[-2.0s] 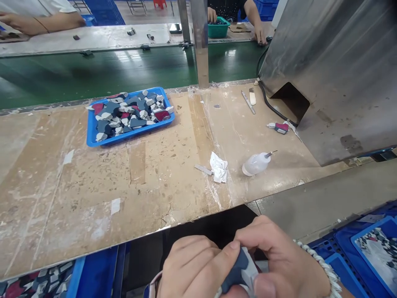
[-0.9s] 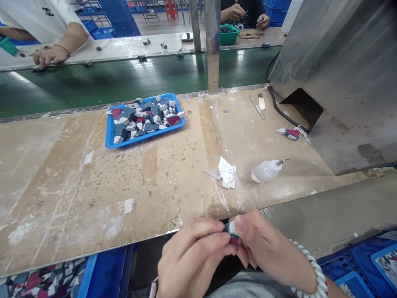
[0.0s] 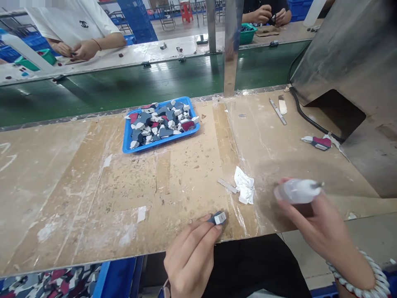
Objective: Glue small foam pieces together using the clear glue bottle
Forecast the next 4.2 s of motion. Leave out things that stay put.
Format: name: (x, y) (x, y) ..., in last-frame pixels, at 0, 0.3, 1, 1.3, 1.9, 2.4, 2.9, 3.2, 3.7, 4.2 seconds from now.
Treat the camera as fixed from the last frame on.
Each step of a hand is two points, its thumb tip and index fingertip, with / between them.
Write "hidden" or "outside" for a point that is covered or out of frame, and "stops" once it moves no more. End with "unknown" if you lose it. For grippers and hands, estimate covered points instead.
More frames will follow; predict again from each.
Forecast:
clear glue bottle: (298, 191) (292, 200) (268, 234) (264, 230) (267, 230) (289, 229) (293, 239) (288, 244) (281, 249) (284, 278)
grey, white and maroon foam piece: (218, 219) (218, 221) (218, 222) (219, 222) (219, 221) (216, 228) (221, 233) (220, 229) (220, 225) (219, 226)
left hand: (210, 231)/(222, 231) (209, 234)/(222, 231) (213, 238)/(221, 234) (213, 237)/(222, 234) (213, 235)/(222, 233) (207, 242)/(217, 249) (216, 241)/(221, 238) (214, 233)/(218, 235) (214, 225)/(218, 234) (213, 224)/(218, 233)

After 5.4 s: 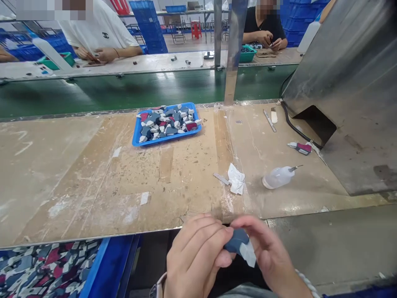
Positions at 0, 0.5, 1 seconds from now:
grey, white and maroon foam piece: (239, 244) (245, 268) (245, 293)
left hand: (230, 252)/(232, 237) outside/(246, 255) outside/(266, 280)
right hand: (263, 264)/(237, 230) (264, 287)/(225, 266) unknown

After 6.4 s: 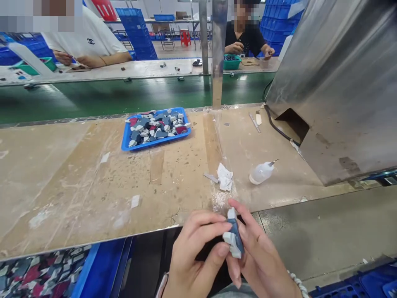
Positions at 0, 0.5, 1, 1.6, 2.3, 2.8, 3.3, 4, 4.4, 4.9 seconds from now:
clear glue bottle: (262, 173) (262, 173) (262, 173) (262, 173) (260, 175) (261, 184) (250, 188) (231, 195) (233, 195) (248, 198)
grey, white and maroon foam piece: (234, 234) (223, 240) (224, 239) (210, 223) (195, 194) (200, 196) (201, 196) (202, 197) (203, 197) (205, 205)
left hand: (229, 248)/(232, 231) (232, 263)/(221, 216) (216, 242)/(216, 234) (199, 218)/(204, 210) (193, 199)/(194, 192) (189, 206)/(200, 203) (188, 209)/(201, 206) (195, 210)/(202, 207) (195, 209)/(203, 206) (201, 218)/(208, 215)
right hand: (240, 225)/(226, 202) (216, 251)/(228, 236) (233, 243)/(226, 234) (220, 253)/(223, 230) (248, 182)/(255, 172) (260, 197)/(264, 178) unknown

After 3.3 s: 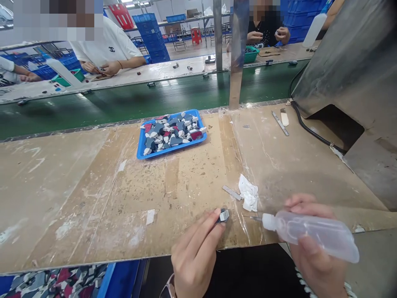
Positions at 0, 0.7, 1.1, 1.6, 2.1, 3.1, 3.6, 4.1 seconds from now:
clear glue bottle: (293, 220) (269, 231) (271, 231) (295, 239) (293, 239) (281, 228) (274, 225) (274, 230)
grey, white and maroon foam piece: (223, 215) (224, 217) (224, 216) (229, 228) (232, 226) (226, 220) stops
left hand: (208, 230)/(224, 228) (215, 231)/(224, 230) (216, 230)/(225, 229) (224, 246)/(233, 243) (227, 234)/(231, 231) (217, 225)/(226, 232) stops

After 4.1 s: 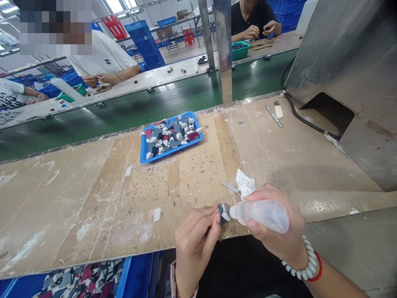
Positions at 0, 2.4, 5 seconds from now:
clear glue bottle: (261, 214) (290, 176) (290, 176)
grey, white and maroon foam piece: (223, 214) outside (242, 267)
left hand: (216, 217)/(224, 222) outside (264, 281)/(256, 269)
right hand: (243, 225)/(250, 205) outside (254, 242)/outside

